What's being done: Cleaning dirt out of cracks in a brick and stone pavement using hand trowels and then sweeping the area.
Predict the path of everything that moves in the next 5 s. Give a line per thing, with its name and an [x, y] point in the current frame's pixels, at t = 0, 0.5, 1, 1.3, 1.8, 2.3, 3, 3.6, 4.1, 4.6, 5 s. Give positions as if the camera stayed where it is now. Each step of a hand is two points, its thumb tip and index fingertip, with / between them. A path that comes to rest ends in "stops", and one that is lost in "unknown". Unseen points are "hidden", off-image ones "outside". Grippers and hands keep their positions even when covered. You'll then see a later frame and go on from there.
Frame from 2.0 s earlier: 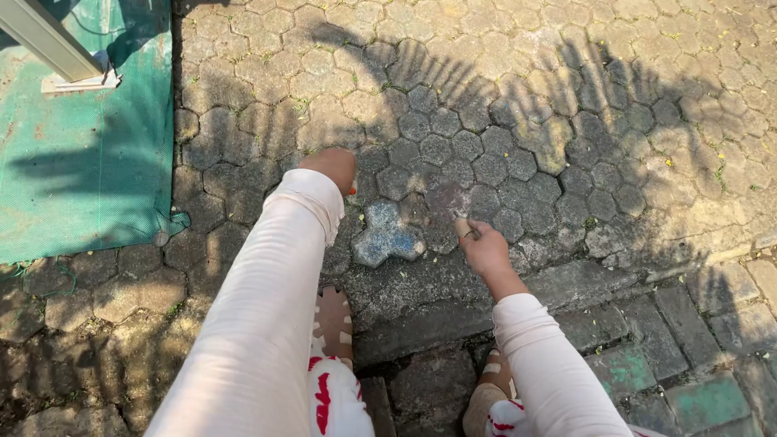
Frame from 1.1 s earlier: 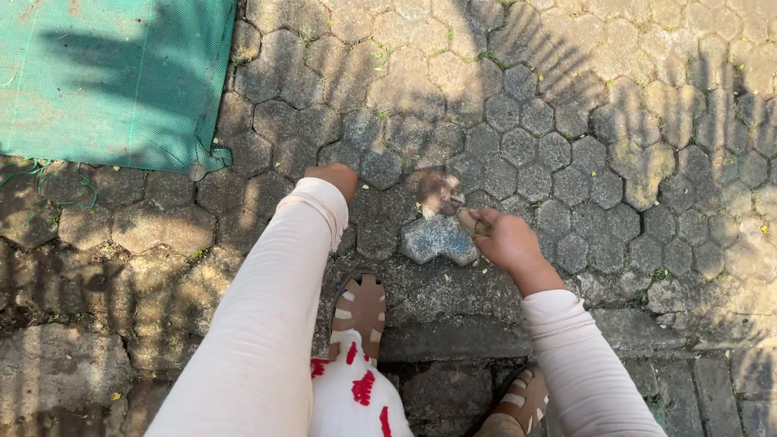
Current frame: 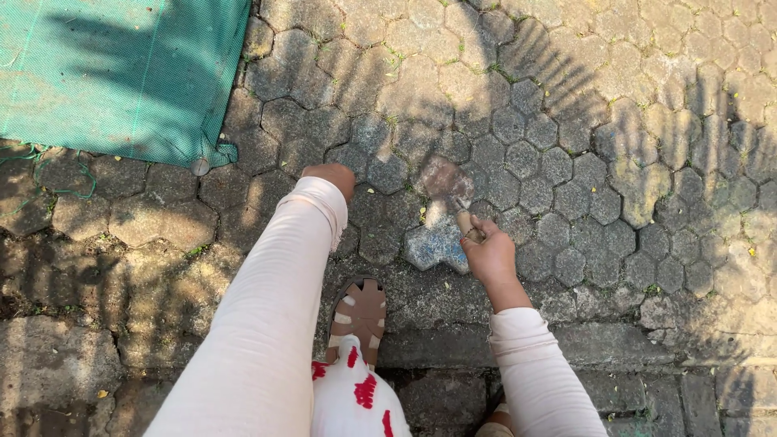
metal hand trowel with wooden handle: [449, 192] [451, 175] [446, 159] [445, 158] [451, 159] [435, 131] [426, 90] [421, 108] [389, 130] [397, 142] [413, 176]
left hand: [336, 198]/[334, 192] [335, 200]/[334, 192] [329, 201]/[326, 191] [332, 199]/[329, 189] [331, 198]/[327, 189] [325, 200]/[322, 191] [305, 188]/[317, 178] [301, 190]/[312, 176] [298, 188]/[312, 170] [290, 190]/[296, 182] [290, 194]/[299, 185]
right hand: [465, 238]/[477, 217] [480, 222]/[480, 195] [479, 212]/[476, 183] [476, 207]/[472, 180] [483, 205]/[483, 178] [456, 179]/[457, 155] [425, 154]/[432, 153] [416, 168]/[420, 168] [409, 179]/[420, 176] [406, 207]/[412, 205] [423, 240]/[430, 236]

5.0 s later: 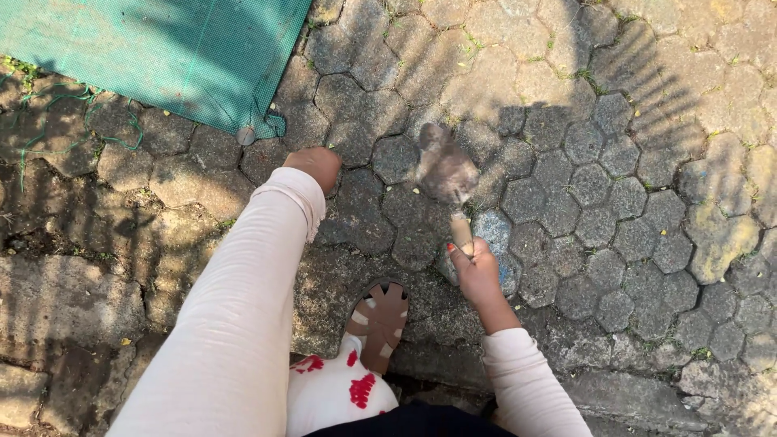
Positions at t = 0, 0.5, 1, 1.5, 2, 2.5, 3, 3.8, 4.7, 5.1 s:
metal hand trowel with wooden handle: [449, 180] [489, 179] [492, 146] [692, 274] outside [610, 283] [573, 258] [570, 252] [630, 230] [674, 235]
left hand: [318, 180]/[329, 172] [341, 196]/[355, 187] [334, 191]/[344, 185] [435, 145]/[448, 144] [571, 255]/[586, 238] [459, 254]/[469, 229] [446, 246]/[452, 219] [459, 258]/[472, 230] [515, 292]/[529, 264] [558, 315]/[571, 284]
right hand: [449, 249]/[457, 246] [493, 245]/[508, 217] [494, 210]/[510, 186] [660, 326]/[685, 314] outside [613, 331]/[627, 306] [581, 303]/[592, 282] [577, 298]/[589, 278] [618, 287]/[638, 269] [647, 297]/[668, 279]

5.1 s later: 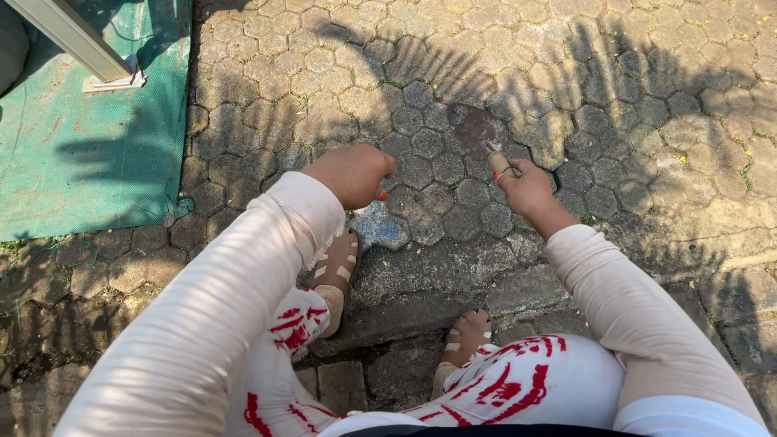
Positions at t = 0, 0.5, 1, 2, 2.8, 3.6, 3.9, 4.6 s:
metal hand trowel with wooden handle: [483, 136] [477, 102] [440, 190] [406, 214] [409, 214] [410, 207] [406, 211] [439, 194]
left hand: [381, 199]/[383, 180] [399, 110]/[406, 109] [394, 196]/[400, 190] [361, 182]/[362, 182] [354, 184]/[356, 184] [346, 192]/[348, 194] [348, 193]/[349, 195] [363, 193]/[365, 195]
right hand: [498, 182]/[508, 165] [484, 155]/[481, 154] [454, 225]/[461, 220] [434, 227]/[443, 216] [437, 231]/[445, 222] [436, 218]/[446, 220] [433, 219]/[443, 220] [460, 214]/[472, 212]

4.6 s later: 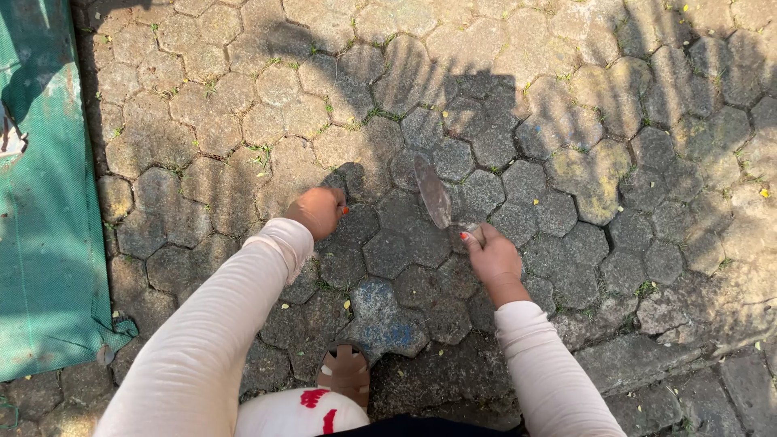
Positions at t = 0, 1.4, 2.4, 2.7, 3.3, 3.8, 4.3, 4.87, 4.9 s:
metal hand trowel with wooden handle: [437, 203] [523, 239] [497, 231] [460, 228] [468, 239] [473, 239] [478, 239] [483, 235] [484, 234]
left hand: [335, 213]/[338, 213] [423, 235]/[433, 224] [341, 219]/[339, 210] [354, 229]/[353, 218] [364, 229]/[372, 221] [362, 213]/[362, 209] [328, 186]/[316, 176] [340, 195]/[349, 183] [346, 197]/[355, 185]
right hand: [465, 235]/[480, 226] [518, 278]/[520, 276] [492, 281]/[502, 273] [461, 279]/[474, 268] [466, 289]/[479, 281] [472, 290]/[483, 283] [475, 292]/[487, 286] stops

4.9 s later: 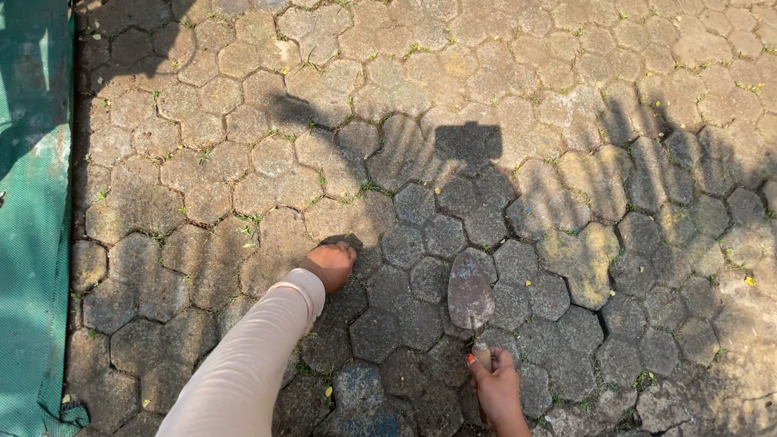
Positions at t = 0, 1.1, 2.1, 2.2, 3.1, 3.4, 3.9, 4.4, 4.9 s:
metal hand trowel with wooden handle: [472, 302] [485, 308] [471, 283] [466, 289] outside outside outside [647, 421] [624, 430]
left hand: [338, 266]/[346, 254] [391, 313]/[405, 309] [387, 393]/[381, 384] [386, 403]/[380, 392] outside outside [491, 430]/[473, 403] [461, 406]/[444, 386] [454, 405]/[434, 384]
right hand: [471, 359]/[481, 353] [482, 360]/[497, 355] [484, 334]/[494, 319] [480, 344]/[490, 330] outside outside outside outside outside

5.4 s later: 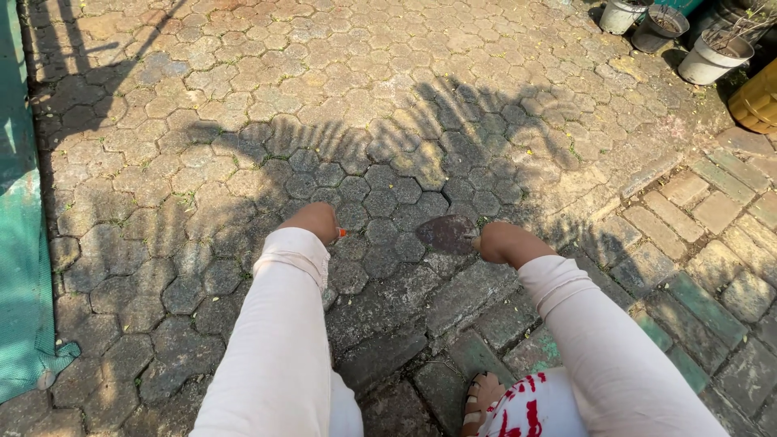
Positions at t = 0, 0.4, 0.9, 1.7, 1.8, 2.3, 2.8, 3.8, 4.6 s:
metal hand trowel with wooden handle: [452, 235] [448, 232] [444, 228] [450, 226] [452, 234] [452, 226] [430, 232] [437, 242] [453, 238]
left hand: [333, 229]/[327, 229] [326, 230]/[317, 235] [328, 222]/[319, 227] [337, 209]/[334, 212] [334, 211]/[332, 214] [304, 229]/[299, 230] [290, 227]/[286, 229] [291, 231]/[284, 234] [305, 225]/[299, 226]
right hand: [475, 240]/[491, 246] [471, 236]/[485, 243] [467, 235]/[485, 238] [461, 244]/[480, 247] [456, 259]/[473, 254] [446, 258]/[456, 257] [425, 267]/[436, 265] [427, 274]/[435, 276] [466, 261]/[449, 268]

